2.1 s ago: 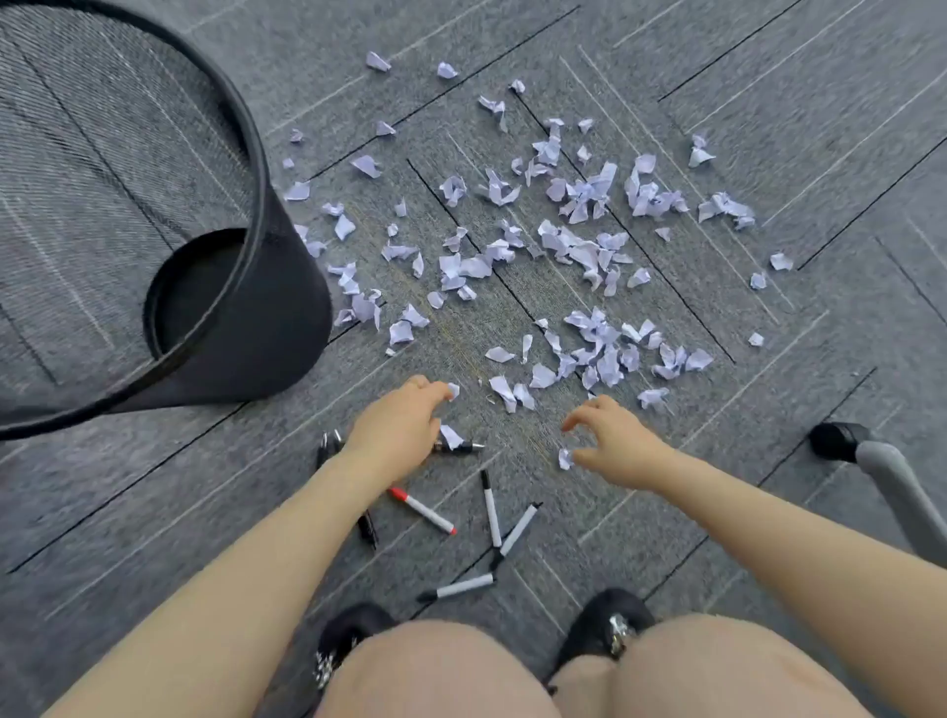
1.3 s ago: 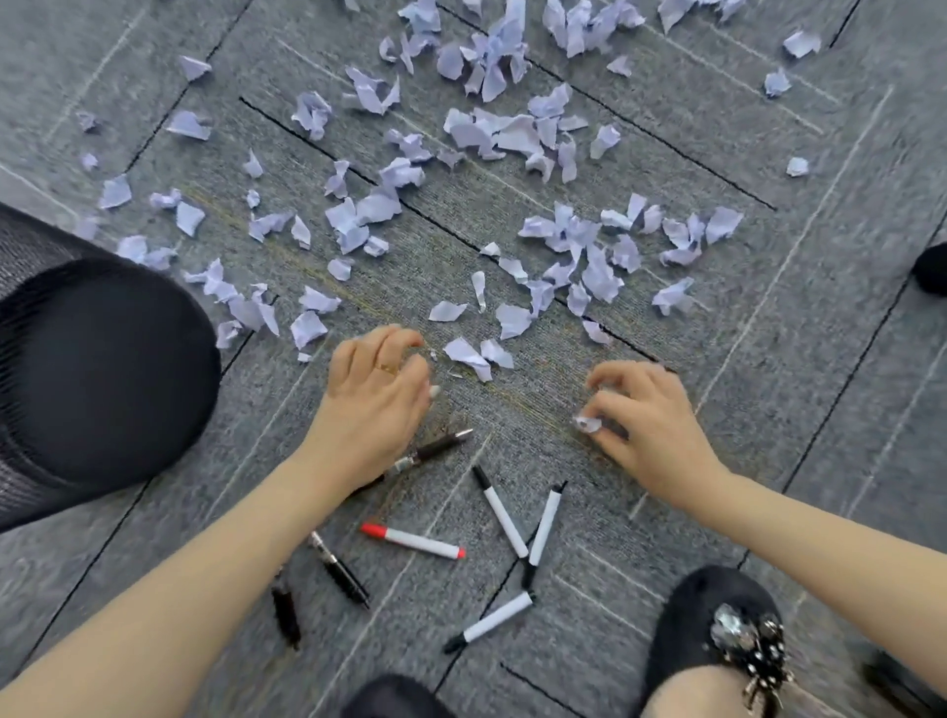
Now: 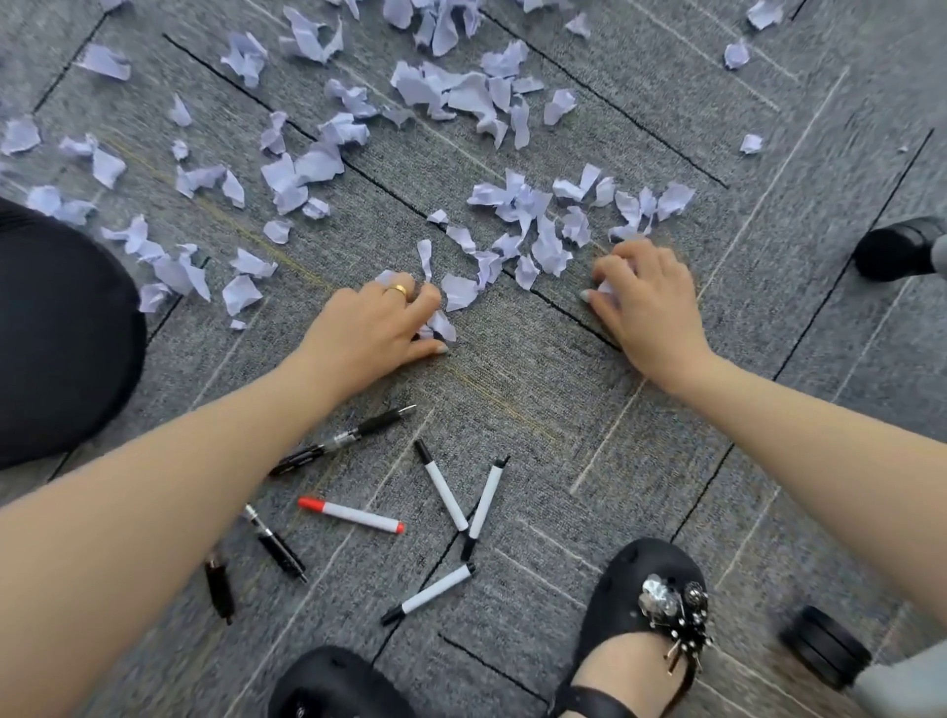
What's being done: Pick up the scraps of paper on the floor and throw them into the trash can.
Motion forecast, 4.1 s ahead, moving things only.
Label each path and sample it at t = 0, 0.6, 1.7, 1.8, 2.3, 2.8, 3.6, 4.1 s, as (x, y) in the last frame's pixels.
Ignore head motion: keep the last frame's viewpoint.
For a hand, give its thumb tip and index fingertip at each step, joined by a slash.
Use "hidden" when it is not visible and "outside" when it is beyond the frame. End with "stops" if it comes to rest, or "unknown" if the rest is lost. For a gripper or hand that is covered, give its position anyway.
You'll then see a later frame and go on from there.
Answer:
bunch of white paper scraps: (426, 320) (344, 359) (417, 272) (422, 268) (429, 258) (480, 219) (76, 15) hidden
bunch of white paper scraps: (604, 289) (529, 284) (452, 290) (450, 280) (518, 251) (500, 238) outside hidden
left hand: (441, 345)/(415, 299) (360, 355)/(333, 366) (407, 254)/(405, 254) (430, 271)/(418, 244) (410, 251)/(414, 261) (476, 224)/(480, 200) (115, 29)/(114, 98) unknown
right hand: (587, 289)/(605, 275) (515, 283)/(520, 287) (444, 311)/(465, 288) (459, 305)/(472, 300) (492, 251)/(515, 234) (491, 268)/(506, 260) outside unknown

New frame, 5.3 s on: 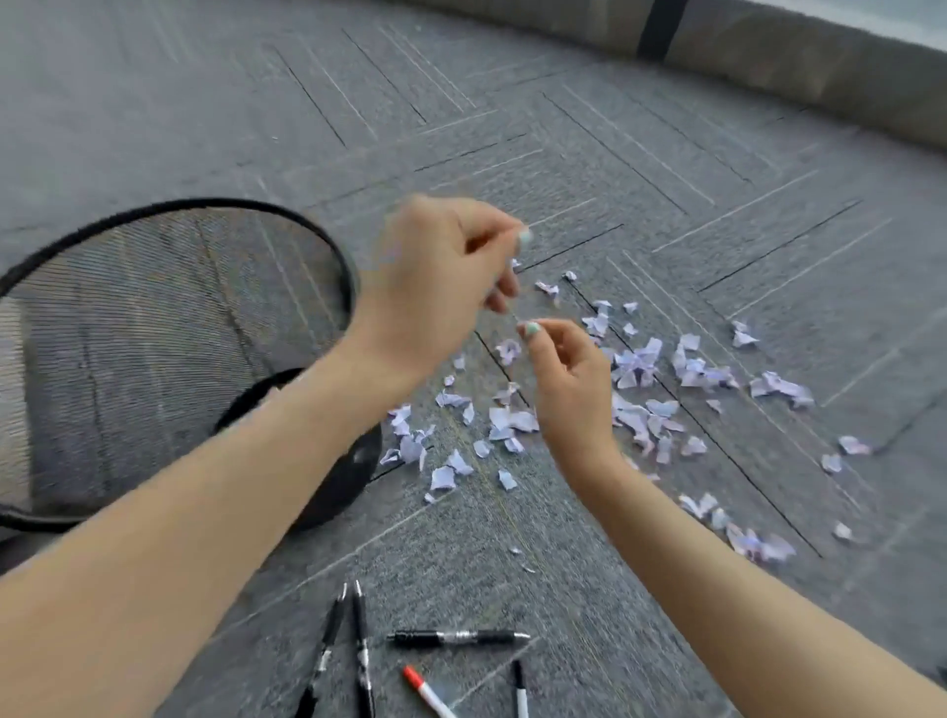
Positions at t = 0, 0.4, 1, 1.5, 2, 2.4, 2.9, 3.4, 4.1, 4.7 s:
bunch of white paper scraps: hidden (643, 477) (680, 516) (644, 480) (646, 491) (605, 474) (573, 383) (159, 299) hidden hidden
bunch of white paper scraps: hidden (742, 535) (724, 527) (805, 525) (841, 533) (697, 506) (684, 454) (178, 226) hidden hidden
left hand: (524, 241)/(536, 269) (623, 539)/(659, 494) (684, 542)/(682, 511) (642, 469)/(629, 481) (648, 497)/(632, 473) (599, 464)/(606, 470) (572, 387)/(563, 400) (152, 299)/(170, 330) (204, 257)/(212, 260) (620, 473)/(652, 470)
right hand: (530, 331)/(515, 345) (724, 511)/(757, 496) (698, 534)/(718, 497) (782, 490)/(784, 513) (827, 513)/(826, 533) (667, 493)/(698, 466) (663, 453)/(660, 459) (159, 217)/(190, 255) (268, 237)/(232, 235) (765, 448)/(755, 435)

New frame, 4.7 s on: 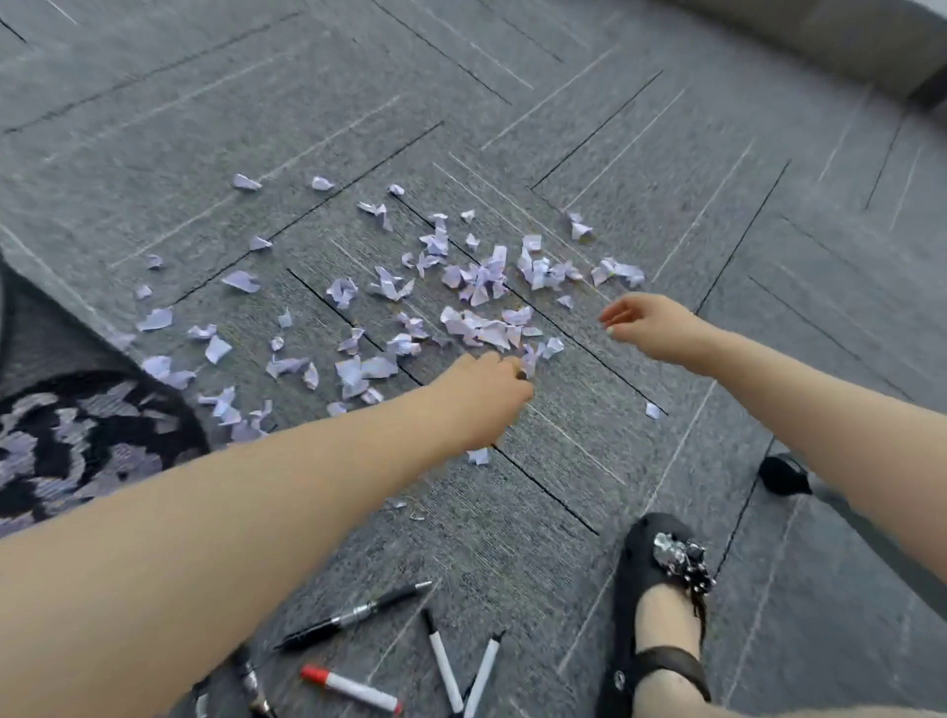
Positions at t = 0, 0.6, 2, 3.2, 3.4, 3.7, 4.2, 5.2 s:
bunch of white paper scraps: (478, 454) (493, 440) (527, 395) (541, 327) (538, 329) (543, 335) (434, 200) hidden
bunch of white paper scraps: (653, 410) (640, 407) (675, 312) (611, 252) (609, 253) (621, 249) (519, 233) hidden
left hand: (484, 397)/(515, 384) (475, 458)/(482, 435) (510, 403)/(510, 373) (586, 354)/(531, 337) (572, 355)/(528, 333) (536, 342)/(528, 347) (412, 180)/(402, 198) outside
right hand: (611, 333)/(602, 323) (637, 403)/(634, 401) (672, 305)/(673, 319) (592, 262)/(608, 250) (597, 253)/(605, 258) (607, 254)/(617, 271) (498, 235)/(508, 245) outside

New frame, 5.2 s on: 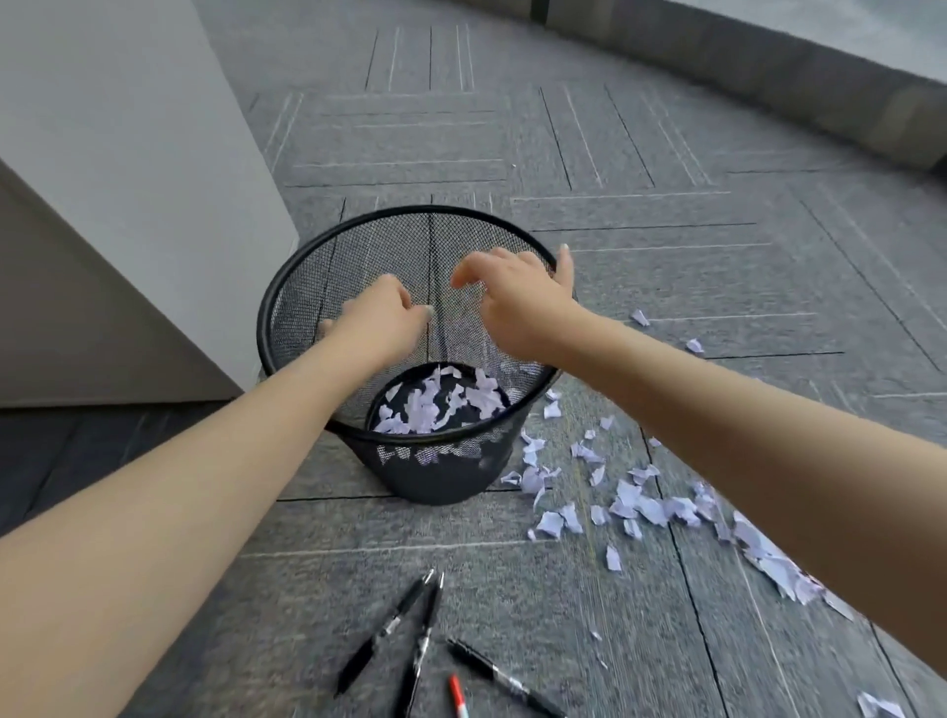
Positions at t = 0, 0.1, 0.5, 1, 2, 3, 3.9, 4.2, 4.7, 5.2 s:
bunch of white paper scraps: hidden hidden hidden (576, 523) (582, 508) (819, 555) (793, 588) (794, 584) (879, 645) (852, 588)
bunch of white paper scraps: (879, 706) (879, 706) (879, 706) outside (787, 580) outside outside outside (922, 628) (941, 590)
left hand: (434, 301)/(414, 306) (431, 282)/(419, 295) (625, 306)/(636, 307) (668, 550)/(659, 503) (567, 508)/(586, 513) (822, 570)/(799, 546) (802, 625)/(782, 583) (765, 578)/(783, 582) (891, 660)/(879, 617) (825, 566)/(825, 578)
right hand: (500, 284)/(456, 270) (516, 278)/(468, 253) (676, 340)/(641, 307) outside/(867, 701) (778, 574)/(772, 562) outside outside outside (911, 618)/(918, 615) (919, 560)/(905, 564)

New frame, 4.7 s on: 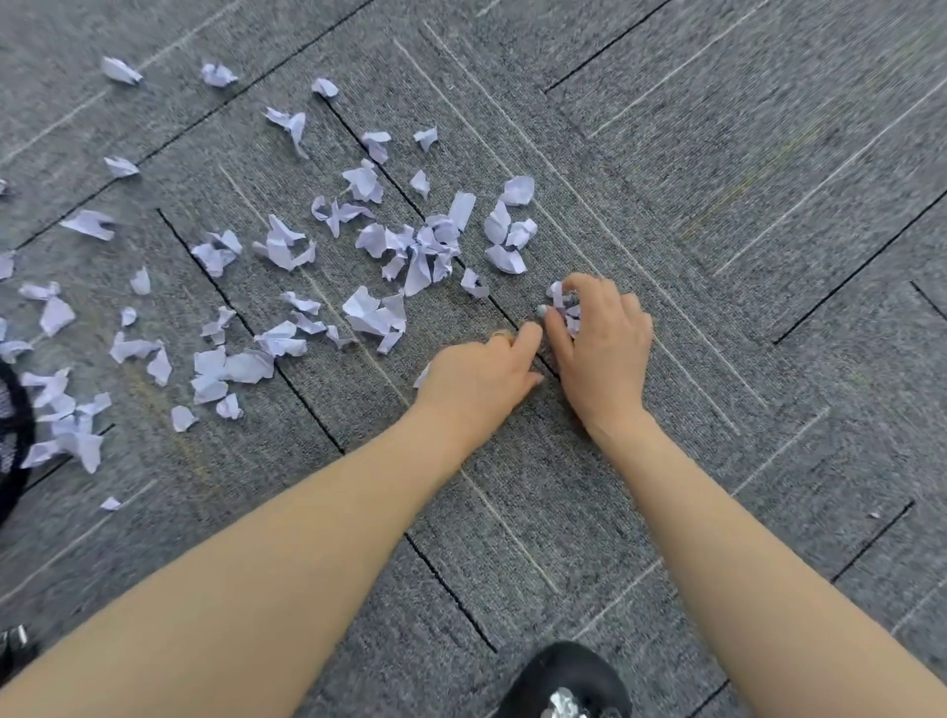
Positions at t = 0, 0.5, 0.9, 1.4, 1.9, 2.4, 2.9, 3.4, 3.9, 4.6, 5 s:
bunch of white paper scraps: (511, 363) (378, 361) hidden outside hidden hidden hidden hidden hidden hidden hidden
bunch of white paper scraps: (565, 305) (525, 270) hidden outside hidden hidden hidden hidden hidden hidden hidden
bunch of white paper scraps: hidden hidden hidden hidden (105, 427) (105, 427) (173, 394) (194, 393) (147, 414) (157, 430) outside
bunch of white paper scraps: hidden hidden hidden hidden hidden (362, 323) (362, 323) (354, 323) (290, 335) (302, 315) outside
left hand: (538, 363)/(525, 320) (383, 335)/(386, 352) unknown
right hand: (552, 302)/(564, 291) (495, 248)/(489, 260) unknown

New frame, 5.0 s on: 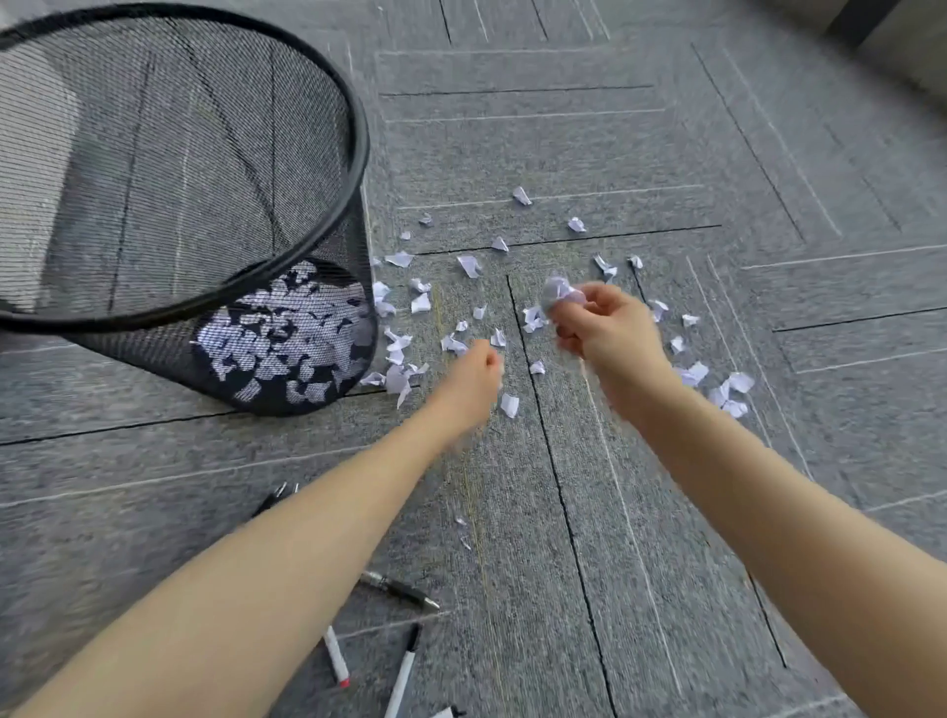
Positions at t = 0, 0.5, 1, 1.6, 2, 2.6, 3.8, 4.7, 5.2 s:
bunch of white paper scraps: (491, 355) (161, 64) hidden hidden hidden hidden hidden hidden hidden
bunch of white paper scraps: (561, 292) (248, 100) (262, 151) hidden hidden hidden hidden hidden hidden
bunch of white paper scraps: hidden hidden (397, 380) (397, 380) (397, 380) (405, 369) (471, 337) (503, 341) outside
bunch of white paper scraps: (509, 404) (509, 404) (509, 404) (509, 404) (511, 402) (563, 396) (552, 346) (561, 271) outside
left hand: (500, 350)/(507, 362) (148, 15)/(160, 38) (142, 157)/(150, 155) (492, 292)/(507, 277) (414, 445)/(398, 420) (424, 395)/(422, 404) (482, 343)/(468, 333) (518, 310)/(523, 327) outside
right hand: (540, 288)/(550, 295) (248, 106)/(253, 111) (274, 121)/(243, 141) (506, 280)/(494, 277) (506, 404)/(509, 388) (555, 403)/(560, 400) (542, 348)/(548, 350) (552, 269)/(560, 261) outside

